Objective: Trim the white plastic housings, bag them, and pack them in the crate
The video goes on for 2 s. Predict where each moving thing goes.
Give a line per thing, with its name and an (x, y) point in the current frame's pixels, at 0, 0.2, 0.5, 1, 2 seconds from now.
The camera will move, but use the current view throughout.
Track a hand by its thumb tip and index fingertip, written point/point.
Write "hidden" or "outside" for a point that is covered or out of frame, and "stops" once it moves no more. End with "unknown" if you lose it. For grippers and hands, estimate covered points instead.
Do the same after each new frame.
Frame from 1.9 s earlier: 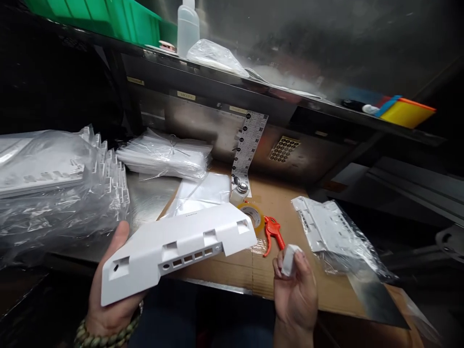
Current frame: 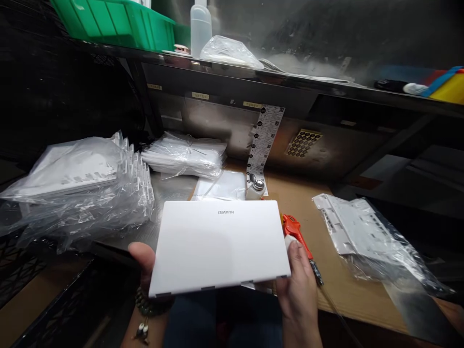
white plastic housing: (220, 246) (227, 245) (228, 253) (231, 249) (221, 231)
small white wiping pad: (291, 243) (287, 241) (296, 247) (302, 239) (271, 243)
right hand: (293, 240)/(287, 234) (290, 240)/(284, 235) (301, 244)/(296, 241) (311, 236)/(301, 241) (271, 247)/(276, 239)

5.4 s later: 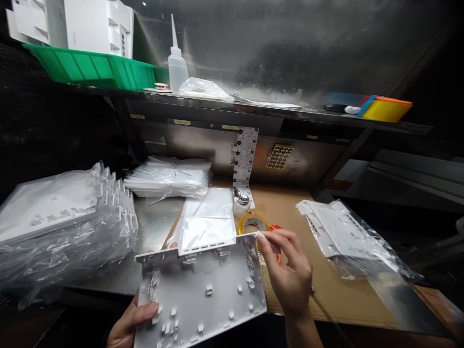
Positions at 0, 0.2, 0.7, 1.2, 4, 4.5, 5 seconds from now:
white plastic housing: (202, 293) (207, 292) (224, 278) (233, 273) hidden hidden (194, 311)
small white wiping pad: (260, 236) (262, 236) (235, 246) (248, 235) hidden hidden hidden
red air blow gun: (276, 230) (276, 230) (276, 230) (276, 230) hidden (274, 300) (291, 241)
left hand: (161, 311)/(158, 263) (169, 305)/(167, 256) (220, 285)/(206, 242) (242, 279)/(227, 235) unknown
right hand: (266, 239)/(263, 234) (265, 240)/(265, 234) (242, 250)/(241, 246) (249, 243)/(250, 240) unknown

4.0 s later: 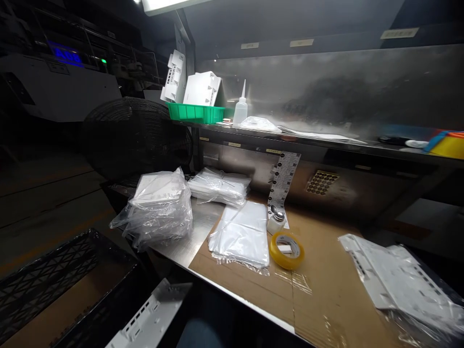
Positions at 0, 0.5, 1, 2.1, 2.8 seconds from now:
white plastic housing: hidden hidden (231, 292) (331, 311) (306, 306)
red air blow gun: hidden (304, 318) (328, 269) stops

